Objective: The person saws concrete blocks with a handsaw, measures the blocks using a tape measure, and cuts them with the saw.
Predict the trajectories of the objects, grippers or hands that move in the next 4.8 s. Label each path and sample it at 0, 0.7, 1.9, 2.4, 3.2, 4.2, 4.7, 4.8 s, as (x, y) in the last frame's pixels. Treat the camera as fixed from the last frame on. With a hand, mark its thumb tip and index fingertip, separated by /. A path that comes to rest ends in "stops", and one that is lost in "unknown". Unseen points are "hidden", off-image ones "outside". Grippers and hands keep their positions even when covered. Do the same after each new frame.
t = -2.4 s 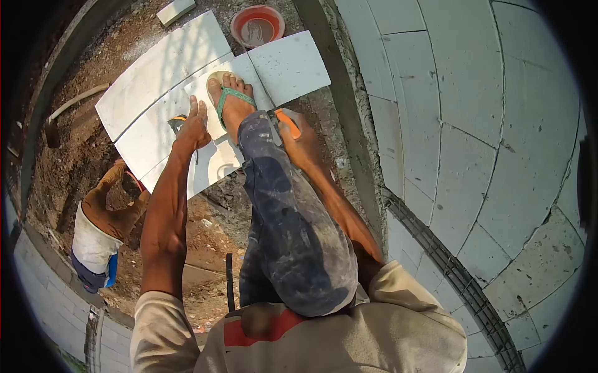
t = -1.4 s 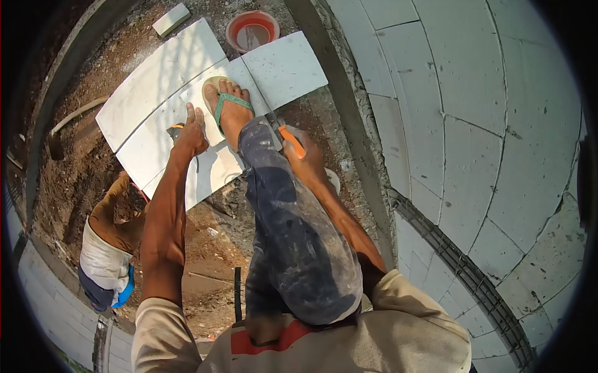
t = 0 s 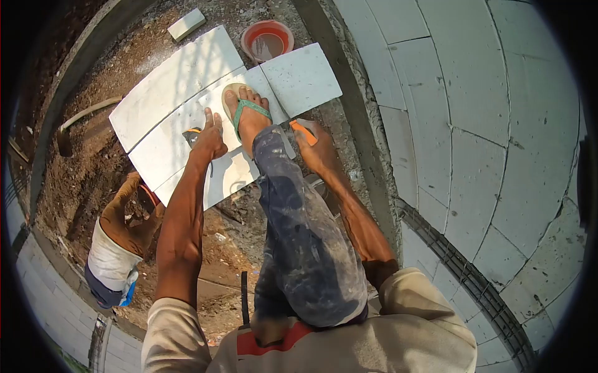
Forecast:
handsaw with orange handle: (293, 126) (298, 149) (267, 96) (262, 88) (282, 125) (280, 118) (274, 112) (267, 103)
right hand: (302, 144)/(305, 134) (334, 175)/(346, 162) (278, 97)/(294, 97) (270, 92)/(288, 89) (315, 136)/(333, 130) (310, 118)/(324, 118) (297, 109)/(314, 105) (278, 94)/(293, 90)

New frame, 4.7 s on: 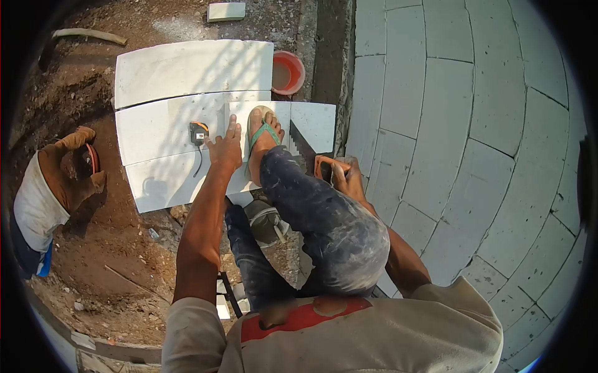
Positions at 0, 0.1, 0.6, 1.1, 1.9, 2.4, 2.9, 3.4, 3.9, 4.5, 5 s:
handsaw with orange handle: (310, 156) (305, 145) (305, 143) (330, 200) (310, 178) (313, 187) (310, 190) (307, 199) (305, 207) (302, 216) (301, 177)
left hand: (231, 156)/(237, 127) (232, 160)/(239, 131) (231, 157)/(238, 128) (229, 154)/(240, 125) (224, 158)/(233, 129) (226, 155)/(235, 124) (223, 158)/(234, 127) (227, 153)/(235, 123) (228, 148)/(237, 119) (240, 165)/(239, 125) (241, 156)/(252, 120)
right hand: (334, 164)/(340, 164) (322, 145)/(327, 145) (318, 136)/(325, 139) (342, 224)/(342, 216) (315, 208)/(317, 199) (316, 217)/(319, 205) (313, 220)/(316, 209) (311, 231)/(315, 218) (308, 238)/(312, 225) (307, 254)/(311, 241) (301, 197)/(304, 185)

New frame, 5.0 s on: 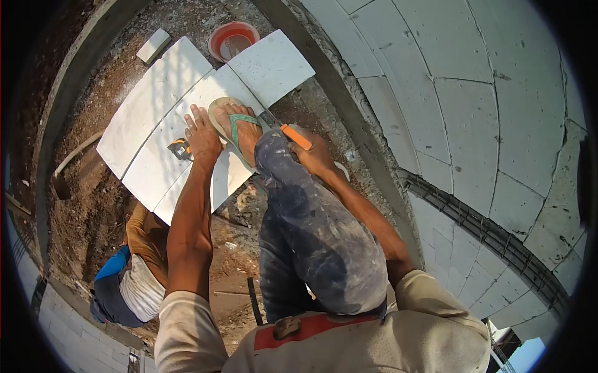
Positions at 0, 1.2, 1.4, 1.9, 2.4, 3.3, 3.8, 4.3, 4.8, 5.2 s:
handsaw with orange handle: (278, 124) (294, 141) (315, 173) (313, 173) (312, 169) (312, 165) (313, 160) (307, 150) (289, 127) (309, 147)
left hand: (219, 143)/(200, 108) (227, 100)/(199, 97) stops
right hand: (291, 145)/(290, 130) (307, 169)/(309, 151) (343, 211)/(341, 193) (339, 205)/(337, 190) (332, 194)/(329, 181) (334, 194)/(333, 180) (334, 185)/(332, 171) (322, 171)/(321, 157) (304, 142)/(301, 133) (326, 170)/(324, 156)

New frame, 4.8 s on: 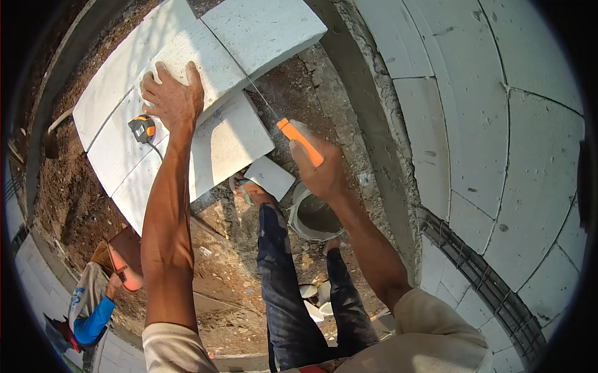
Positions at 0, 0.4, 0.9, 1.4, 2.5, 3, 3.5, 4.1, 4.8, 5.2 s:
handsaw with orange handle: (277, 117) (305, 157) (281, 121) (266, 95) (229, 132) (246, 143) (338, 44) (342, 106) (262, 110) (255, 90)
white concrete block: (196, 67) (195, 65) (193, 65) (189, 69) (175, 64) (177, 61) (183, 62) (193, 61) (195, 60) (189, 60)
right hand: (295, 147)/(296, 133) (324, 199)/(326, 176) (306, 161)/(307, 140) (290, 141)/(293, 123) (268, 242)/(288, 203) (285, 241)/(298, 205) (344, 242)/(406, 176) (344, 157)/(356, 141) (290, 174)/(294, 153) (294, 157)/(293, 150)

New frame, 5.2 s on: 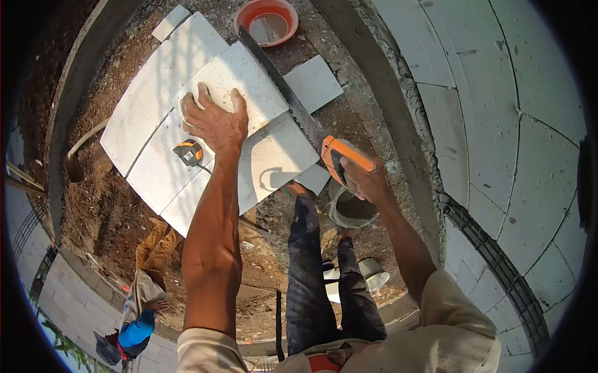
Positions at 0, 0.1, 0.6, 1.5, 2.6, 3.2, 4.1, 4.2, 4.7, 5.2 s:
handsaw with orange handle: (301, 114) (305, 128) (328, 178) (347, 180) (342, 177) (337, 229) (290, 153) stops
white concrete block: (234, 91) (235, 91) (242, 90) (231, 92) (206, 110) (208, 109) (227, 122) (228, 124) (262, 184) (336, 271)
left hand: (234, 94)/(199, 86) (235, 94)/(199, 85) (235, 92)/(200, 85) (226, 89)/(188, 92) (223, 98)/(196, 89) (196, 104)/(170, 85) (194, 123)/(197, 123) (192, 126)/(203, 123) (228, 192)/(225, 176) (331, 269)/(313, 257)
right hand: (344, 174)/(341, 165) (343, 184)/(342, 168) (353, 209)/(357, 188) (382, 224)/(385, 206) (368, 230)/(359, 243) (349, 272)/(331, 277) (257, 194)/(276, 172) (257, 164)/(285, 143) (275, 229)/(303, 210) (357, 289)/(346, 276)

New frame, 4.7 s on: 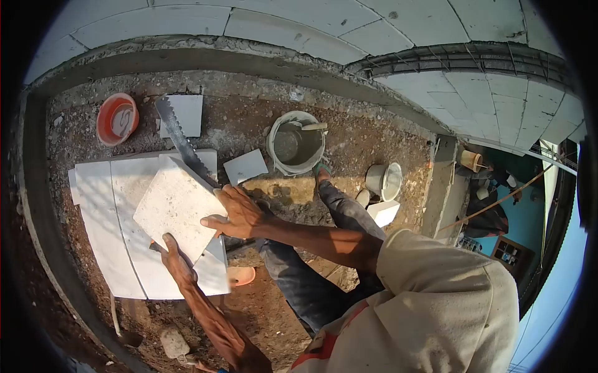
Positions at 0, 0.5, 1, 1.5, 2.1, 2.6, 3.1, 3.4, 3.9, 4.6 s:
handsaw with orange handle: (192, 159) (192, 159) (192, 159) (192, 159) (192, 159) (192, 159) (192, 159) (192, 159) (192, 159) (206, 181)
white concrete block: (179, 209) (310, 207) (405, 176) (373, 125) stops
left hand: (167, 235)/(167, 228) (297, 211)/(285, 215) (395, 163)/(388, 172) (408, 188)/(398, 180) (412, 183)/(401, 172) (351, 211)/(336, 200) (294, 298)/(283, 295) (320, 274)/(300, 265) (322, 297)/(313, 294) (272, 275)/(264, 274)
right hand: (207, 226)/(220, 196) (341, 203)/(331, 202) (422, 171)/(418, 175) (404, 227)/(401, 227) (404, 246)/(384, 243) (415, 232)/(408, 230) (402, 226)/(399, 224) (399, 222)/(400, 221) (387, 189)/(388, 189) (228, 226)/(230, 216)

